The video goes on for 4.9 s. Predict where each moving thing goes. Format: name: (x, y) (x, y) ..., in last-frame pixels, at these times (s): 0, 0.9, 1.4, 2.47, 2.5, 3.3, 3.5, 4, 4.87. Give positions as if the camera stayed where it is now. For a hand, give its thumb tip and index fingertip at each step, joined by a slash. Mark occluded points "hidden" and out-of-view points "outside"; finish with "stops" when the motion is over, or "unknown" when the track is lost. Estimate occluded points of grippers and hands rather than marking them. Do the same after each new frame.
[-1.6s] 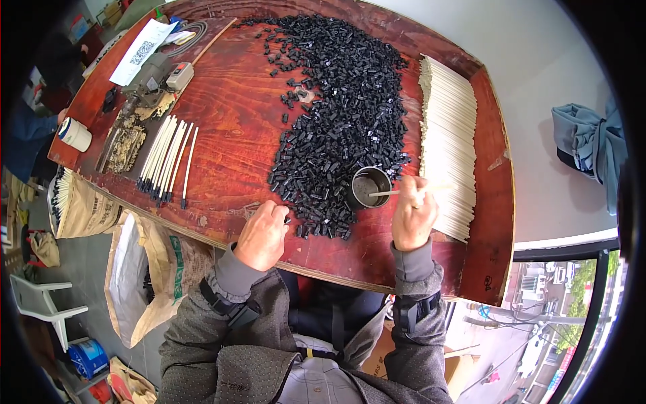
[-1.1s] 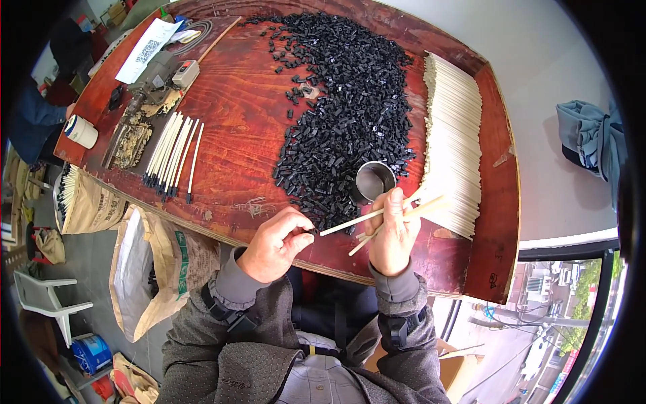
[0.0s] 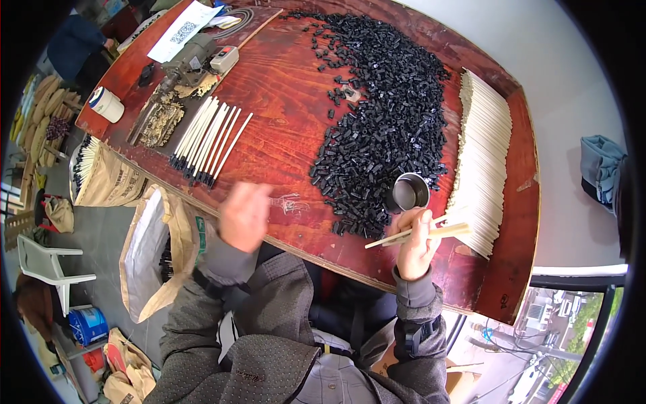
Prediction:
small bunch of pale sticks: (426, 233) (448, 205) (427, 229) (437, 228) (434, 227) (443, 189) (469, 212) (424, 235) (412, 235)
pale stick: hidden (446, 203) (406, 227) hidden hidden hidden hidden hidden hidden
pale stick: hidden hidden hidden hidden hidden (437, 198) (454, 214) (405, 232) hidden
small black plastic cap: hidden hidden hidden hidden hidden (339, 230) (339, 226) (351, 242) hidden
left hand: (263, 199)/(266, 189) (323, 230)/(327, 223) (347, 245)/(347, 238) (251, 185)/(251, 177) (269, 197)/(270, 188) (338, 235)/(338, 228) (342, 234)/(340, 226) (352, 247)/(351, 239) (212, 166)/(210, 159)
right hand: (429, 211)/(404, 223) (445, 185)/(435, 201) (428, 200)/(409, 227) (445, 207)/(422, 220) (441, 208)/(419, 221) (439, 184)/(436, 197) (453, 196)/(440, 213) (426, 207)/(405, 230) (435, 208)/(408, 226)

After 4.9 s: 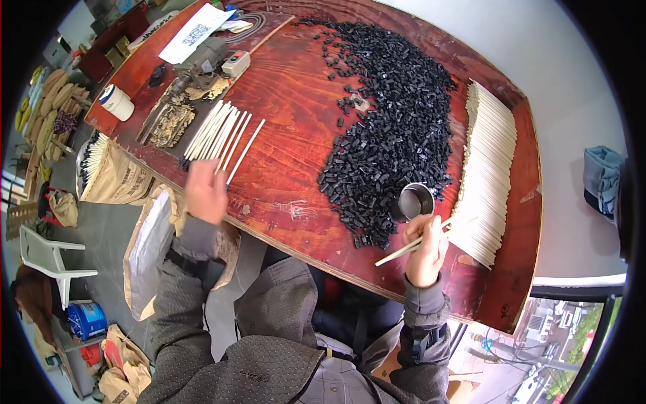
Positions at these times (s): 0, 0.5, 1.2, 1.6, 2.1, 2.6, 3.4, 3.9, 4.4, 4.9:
small bunch of pale sticks: (414, 243) (419, 251) (451, 220) (450, 236) (417, 245) (421, 246) (414, 238) hidden hidden hidden
pale stick: hidden hidden (451, 216) (443, 232) (403, 236) (406, 239) (394, 235) (198, 132) hidden hidden
pale stick: hidden hidden hidden hidden hidden hidden hidden (404, 245) (430, 245) (445, 206)
left hand: (220, 171)/(218, 163) (339, 229)/(346, 219) (330, 223)/(333, 217) (328, 226)/(334, 216) (346, 247)/(348, 237) (344, 238)/(347, 231) (331, 241)/(331, 240) (184, 157)/(182, 157) (347, 247)/(355, 242) (342, 251)/(346, 246)
right hand: (437, 217)/(411, 234) (437, 227)/(413, 242) (440, 199)/(436, 209) (439, 215)/(427, 222) (423, 217)/(403, 235) (427, 220)/(405, 238) (414, 221)/(401, 230) (432, 226)/(404, 237) (450, 228)/(424, 239) (439, 192)/(437, 199)

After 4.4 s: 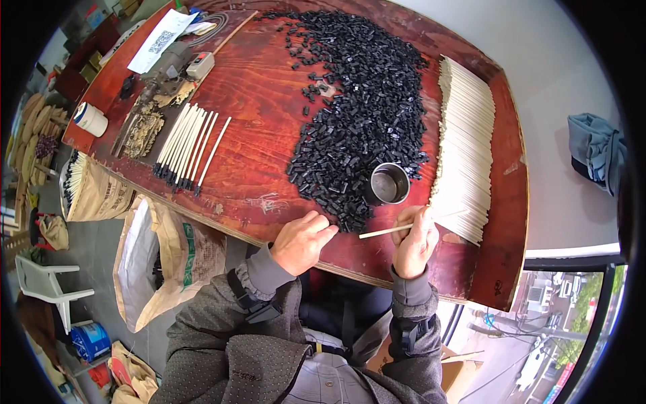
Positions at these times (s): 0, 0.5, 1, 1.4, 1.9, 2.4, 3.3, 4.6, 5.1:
thick bunch of pale sticks: hidden hidden hidden hidden hidden (453, 220) (447, 218) (445, 220) (440, 192)
pale stick: (409, 226) (419, 184) (387, 219) (379, 226) (174, 130) stops
left hand: (325, 236)/(333, 230) (322, 241)/(324, 235) (330, 240)/(329, 233) (328, 242)/(327, 237) (157, 166)/(157, 163) (231, 197)/(229, 185) (295, 217)/(298, 206) (317, 228)/(320, 221) (318, 233)/(321, 227)
right hand: (430, 207)/(404, 221) (415, 171)/(414, 178) (416, 194)/(396, 212) (388, 204)/(373, 221) (392, 209)/(382, 208) (449, 230)/(460, 216) (450, 229)/(453, 220) (428, 219)/(432, 219) (425, 186)/(432, 187)

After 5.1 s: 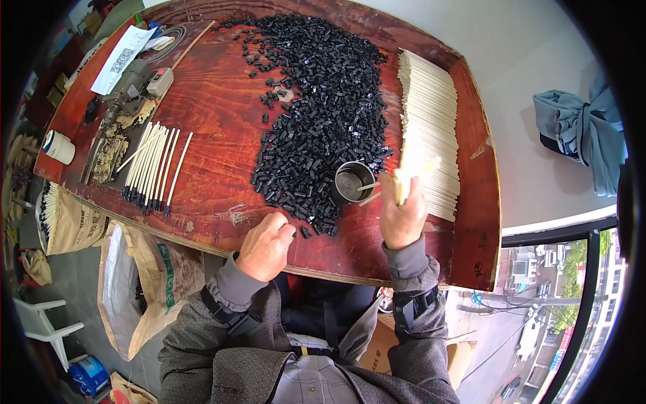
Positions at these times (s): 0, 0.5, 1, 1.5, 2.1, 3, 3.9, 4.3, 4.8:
thick bunch of pale sticks: (406, 184) (411, 203) (379, 221) (382, 219) (377, 223) (402, 217) (417, 194) (388, 211) (371, 213)
pale stick: (394, 178) (369, 207) (347, 216) (158, 146) hidden hidden hidden hidden hidden
pale stick: hidden hidden hidden hidden hidden (380, 217) (389, 191) (357, 213) (339, 211)
left hand: (289, 239)/(290, 233) (304, 237)/(302, 231) (302, 238)/(299, 232) (134, 189)/(133, 185) (121, 168)/(123, 168) (296, 236)/(302, 228) (301, 241)/(300, 233) (310, 247)/(308, 239) (289, 234)/(285, 230)
right hand: (389, 180)/(397, 180) (390, 190)/(387, 193) (354, 208)/(355, 207) (364, 203)/(361, 204) (360, 207)/(357, 212) (387, 202)/(387, 202) (392, 179)/(394, 177) (367, 194)/(364, 194) (350, 206)/(353, 202)

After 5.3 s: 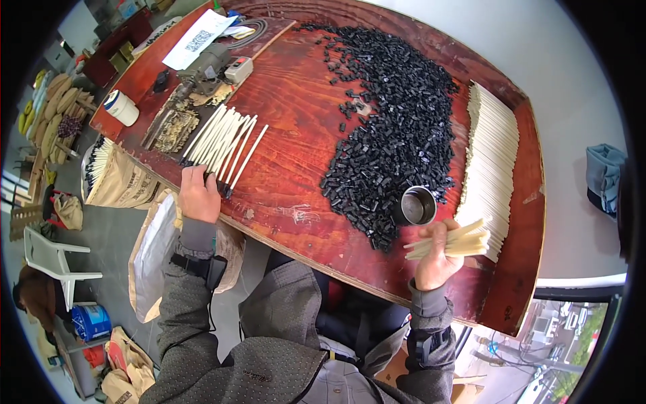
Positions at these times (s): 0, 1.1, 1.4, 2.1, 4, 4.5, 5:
thick bunch of pale sticks: (452, 242) (460, 247) (456, 216) (443, 242) (449, 209) (444, 236) (433, 241)
pale stick: hidden (450, 241) (439, 211) (413, 236) hidden hidden hidden
pale stick: hidden hidden hidden hidden (438, 210) (417, 236) (392, 204)
small black plastic cap: hidden hidden hidden hidden hidden (365, 250) (337, 226)
left hand: (213, 175)/(210, 172) (358, 248)/(360, 244) (352, 249)/(356, 243) (364, 255)/(362, 248) (338, 237)/(342, 231) (363, 254)/(363, 248) (330, 230)/(329, 224)
right hand: (441, 226)/(442, 220) (444, 231)/(445, 235) (449, 206)/(450, 207) (428, 224)/(424, 226) (439, 199)/(445, 199) (435, 219)/(426, 222) (418, 224)/(415, 225)

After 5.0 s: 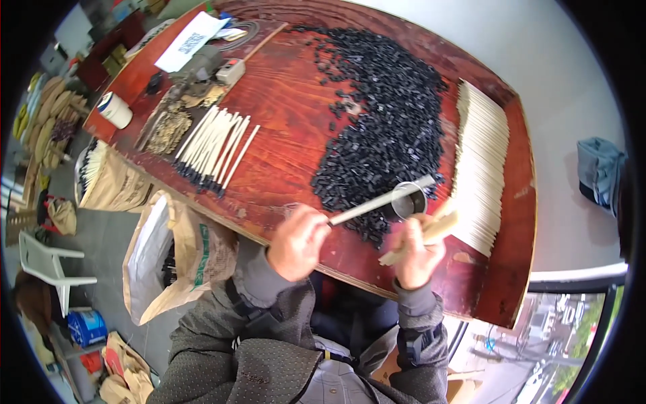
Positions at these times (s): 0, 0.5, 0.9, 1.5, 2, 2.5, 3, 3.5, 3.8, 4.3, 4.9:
thick bunch of pale sticks: (424, 235) (443, 233) (444, 239) (457, 217) (454, 228) (438, 234) (432, 234) (441, 237) (446, 240) (436, 247) (445, 214)
pale stick: (382, 200) (202, 139) hidden hidden hidden hidden hidden hidden hidden hidden hidden
pale stick: hidden hidden hidden (451, 212) (424, 222) (405, 232) (401, 233) (303, 148) (198, 139) hidden hidden
pale stick: hidden hidden hidden hidden hidden hidden hidden hidden hidden (411, 247) (426, 207)
small black plastic cap: hidden hidden hidden (320, 216) (350, 236) (354, 243) (351, 244) (261, 185) hidden hidden hidden
left hand: (321, 227)/(320, 221) (188, 168)/(187, 165) (317, 215)/(321, 208) (316, 218)/(318, 214) (349, 240)/(348, 233) (351, 248)/(350, 243) (350, 250)/(349, 244) (255, 189)/(253, 187) (184, 167)/(182, 164) (343, 233)/(348, 227) (337, 238)/(339, 232)
right hand: (408, 218)/(405, 220) (437, 217)/(432, 218) (438, 226)/(434, 228) (444, 203)/(446, 207) (446, 207)/(437, 213) (429, 215)/(420, 221) (426, 213)/(417, 219) (431, 218)/(424, 224) (442, 220)/(435, 225) (425, 230)/(424, 232) (437, 195)/(440, 196)

